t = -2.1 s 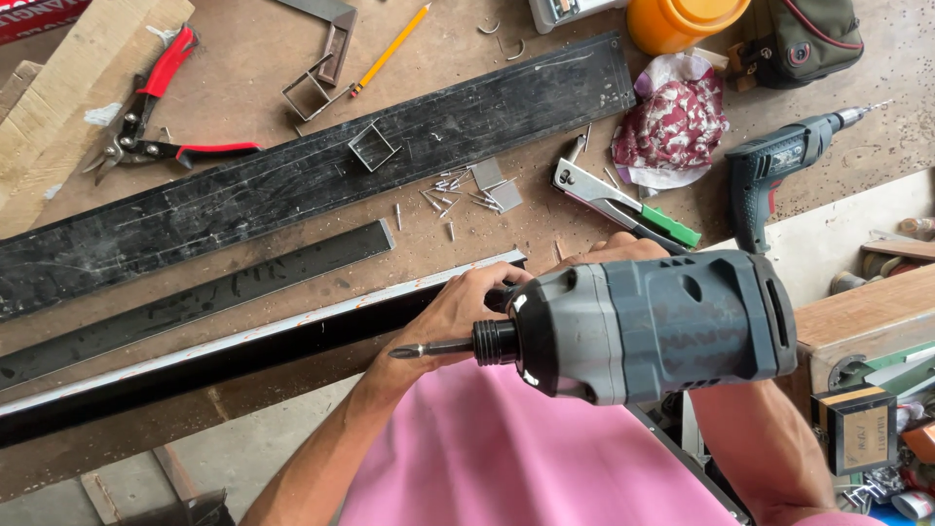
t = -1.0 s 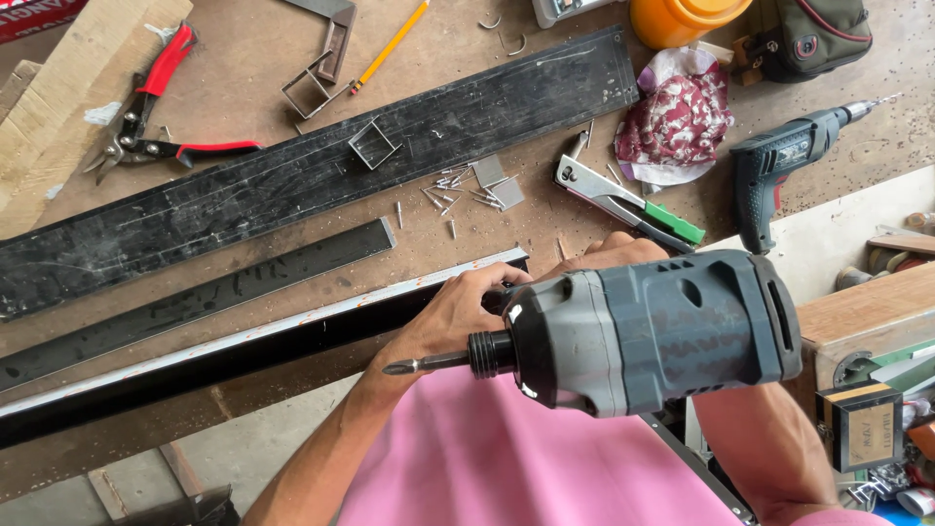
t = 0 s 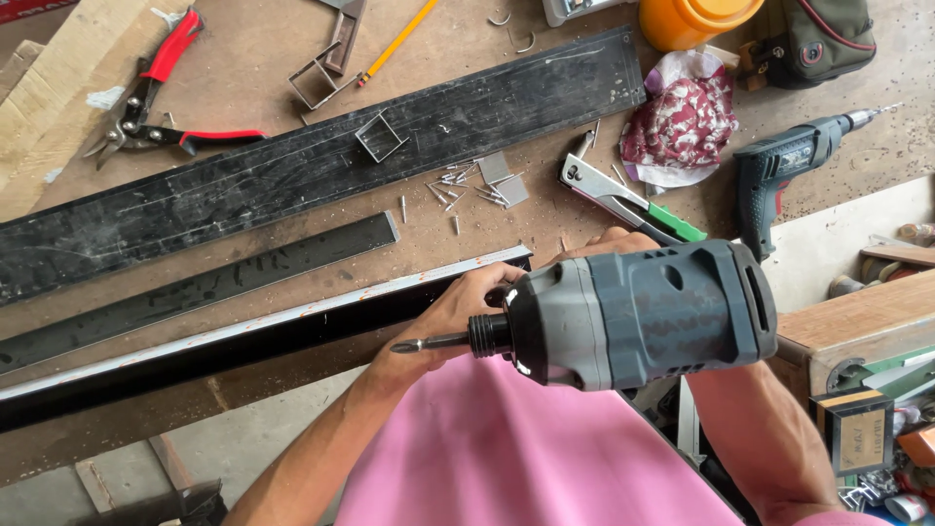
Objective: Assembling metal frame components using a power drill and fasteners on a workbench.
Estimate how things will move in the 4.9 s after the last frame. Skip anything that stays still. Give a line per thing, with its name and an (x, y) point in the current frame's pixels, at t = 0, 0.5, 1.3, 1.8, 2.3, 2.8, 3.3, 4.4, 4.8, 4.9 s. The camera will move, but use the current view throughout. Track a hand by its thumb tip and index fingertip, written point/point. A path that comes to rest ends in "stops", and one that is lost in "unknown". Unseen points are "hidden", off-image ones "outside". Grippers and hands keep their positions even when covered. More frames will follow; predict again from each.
gray-blue cordless impact driver: (631, 317) (624, 300) (677, 286) (588, 328) (567, 322) (555, 329) stops
left hand: (540, 319)/(540, 296) (518, 307)/(523, 296) (466, 293)/(441, 253) (464, 313)/(439, 276) (468, 305)/(439, 278) (424, 289)/(430, 269) (419, 282)/(425, 267) stops
right hand: (596, 254)/(578, 247) (609, 258)/(587, 252) (644, 309)/(586, 298) (597, 368)/(585, 317) (553, 359)/(552, 292) (563, 344)/(543, 278) (557, 348)/(540, 278) (554, 339)/(543, 274) (555, 346)/(543, 279) (559, 351)/(546, 280)

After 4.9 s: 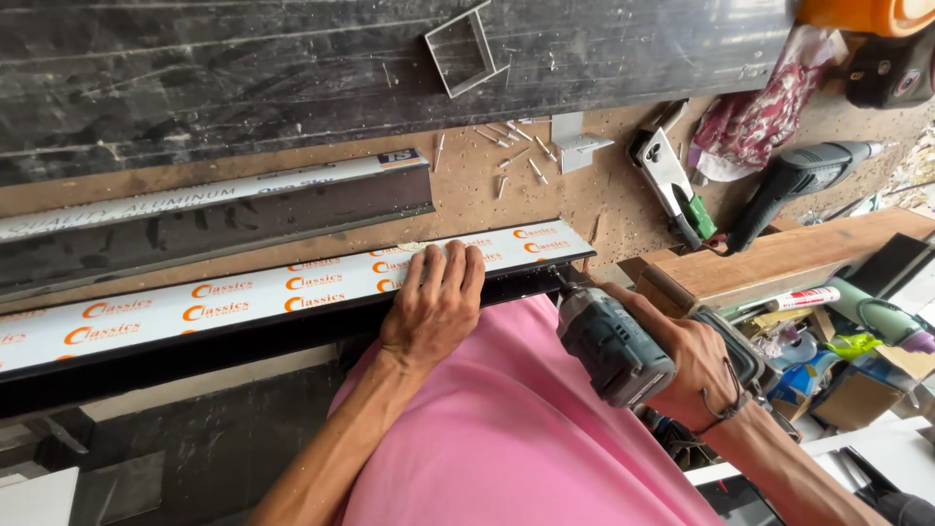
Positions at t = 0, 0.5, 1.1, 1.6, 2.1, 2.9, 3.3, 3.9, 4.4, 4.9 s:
gray-blue cordless impact driver: (617, 346) (610, 351) (619, 336) (619, 348) (611, 349) (617, 332) (575, 329) (722, 386) (681, 370) (677, 362)
left hand: (469, 271)/(467, 248) (469, 275)/(466, 248) (469, 274)/(467, 248) (469, 274)/(468, 247) (470, 273)/(468, 246) (470, 273)/(466, 248) (472, 272)/(471, 249) (552, 271)/(544, 275) (574, 290)/(572, 284) (539, 294)/(537, 285)
right hand: (616, 372)/(608, 285) (610, 363)/(594, 276) (617, 367)/(605, 278) (600, 363)/(598, 271) (611, 373)/(603, 282) (613, 364)/(605, 278) (588, 368)/(570, 288) (688, 405)/(699, 362) (654, 396)/(681, 339) (652, 389)/(671, 316)

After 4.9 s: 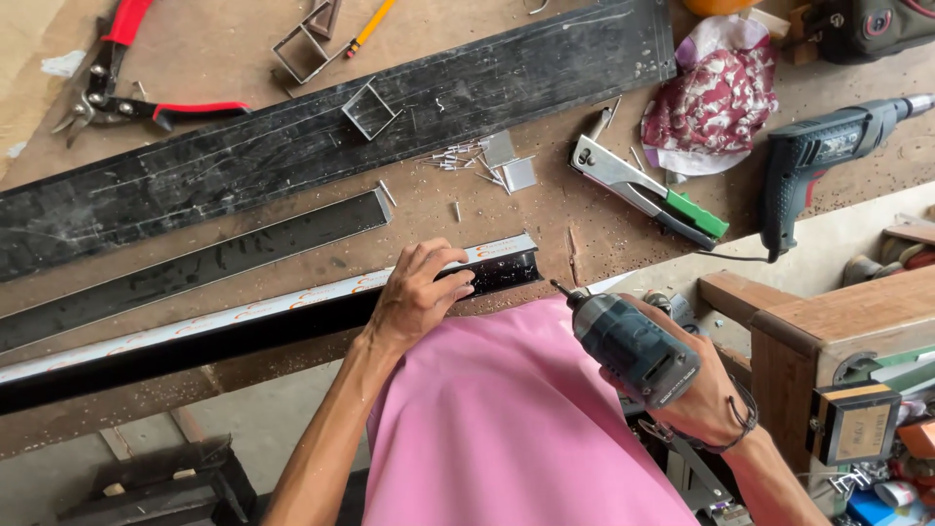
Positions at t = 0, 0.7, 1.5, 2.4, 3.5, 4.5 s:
gray-blue cordless impact driver: (634, 348) (652, 343) (638, 359) (596, 341) (562, 312) (545, 319)
small silver screw: hidden hidden (506, 265) (507, 287) (491, 267) hidden
left hand: (470, 285)/(468, 278) (447, 217)/(445, 205) (509, 272)/(517, 246) (506, 284)/(520, 248) (468, 290)/(467, 238) (404, 296)/(406, 266)
right hand: (609, 378)/(619, 300) (607, 381)/(626, 314) (609, 391)/(632, 348) (598, 387)/(624, 361) (552, 356)/(543, 265) (550, 336)/(532, 271)

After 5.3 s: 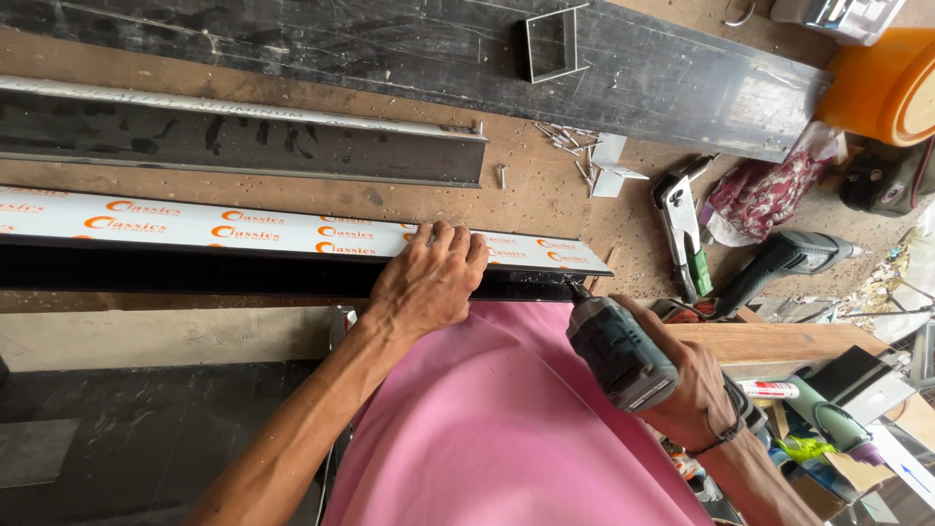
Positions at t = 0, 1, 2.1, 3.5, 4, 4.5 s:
gray-blue cordless impact driver: (622, 352) (621, 348) (638, 356) (638, 384) (633, 382) (621, 385)
left hand: (461, 271)/(471, 240) (459, 274)/(472, 239) (580, 283)/(580, 285) (561, 279)/(547, 280) (548, 276)/(546, 278) (555, 278)/(538, 278)
right hand: (616, 370)/(619, 296) (617, 370)/(615, 294) (645, 391)/(636, 307) (639, 411)/(643, 345) (637, 411)/(642, 342) (626, 412)/(627, 346)

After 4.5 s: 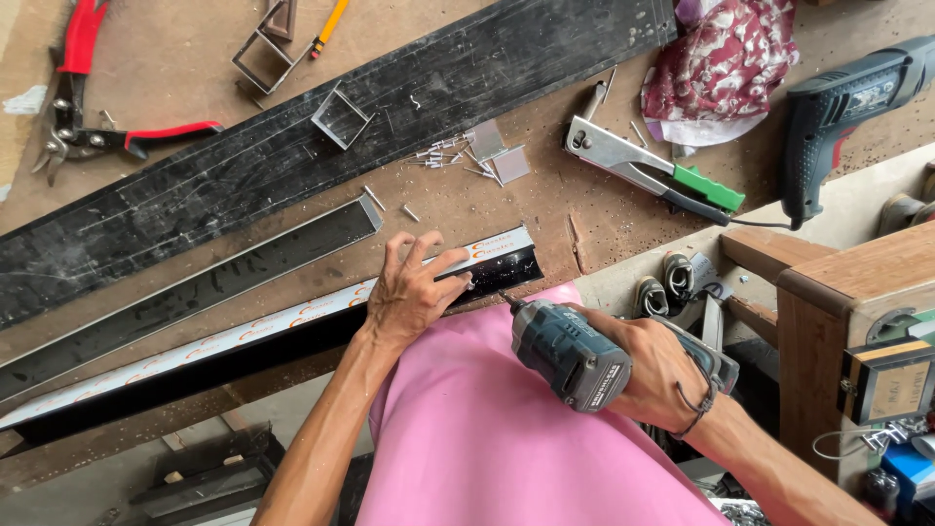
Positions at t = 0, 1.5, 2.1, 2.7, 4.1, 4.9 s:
gray-blue cordless impact driver: (570, 355) (533, 337) (497, 360) (488, 360) (510, 346) (497, 338)
left hand: (469, 279)/(459, 284) (463, 275)/(459, 280) (450, 272)/(448, 286) (450, 274)/(450, 286) (373, 305)/(386, 282) (377, 301)/(385, 286)
right hand: (584, 381)/(566, 314) (544, 367)/(545, 323) (508, 382)/(511, 303) (495, 378)/(492, 295) (509, 371)/(494, 294) (506, 355)/(476, 281)

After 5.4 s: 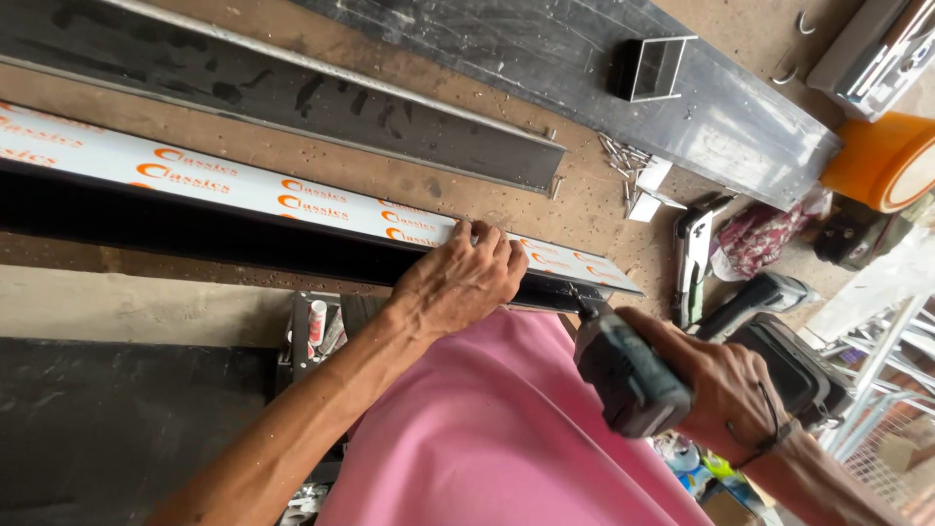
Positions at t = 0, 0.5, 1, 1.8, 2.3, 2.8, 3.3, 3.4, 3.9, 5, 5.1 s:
gray-blue cordless impact driver: (633, 374) (640, 360) (630, 372) (628, 371) (615, 375) (624, 355) (626, 359) (626, 359) (625, 357) (637, 340) (635, 341)
left hand: (499, 258)/(507, 246) (496, 251)/(499, 256) (500, 254)/(499, 253) (502, 250)/(492, 257) (503, 251)/(493, 264) (497, 251)/(498, 260) (497, 251)/(500, 263) (499, 250)/(499, 265) (502, 246)/(493, 265) (510, 254)/(507, 244) (510, 253)/(507, 242)
right hand: (648, 388)/(627, 308) (655, 389)/(628, 306) (652, 388)/(621, 307) (651, 385)/(624, 307) (652, 373)/(616, 302) (648, 366)/(604, 294) (650, 361)/(609, 296) (650, 362)/(607, 295) (648, 372)/(615, 297) (613, 371)/(621, 292) (616, 374)/(619, 293)

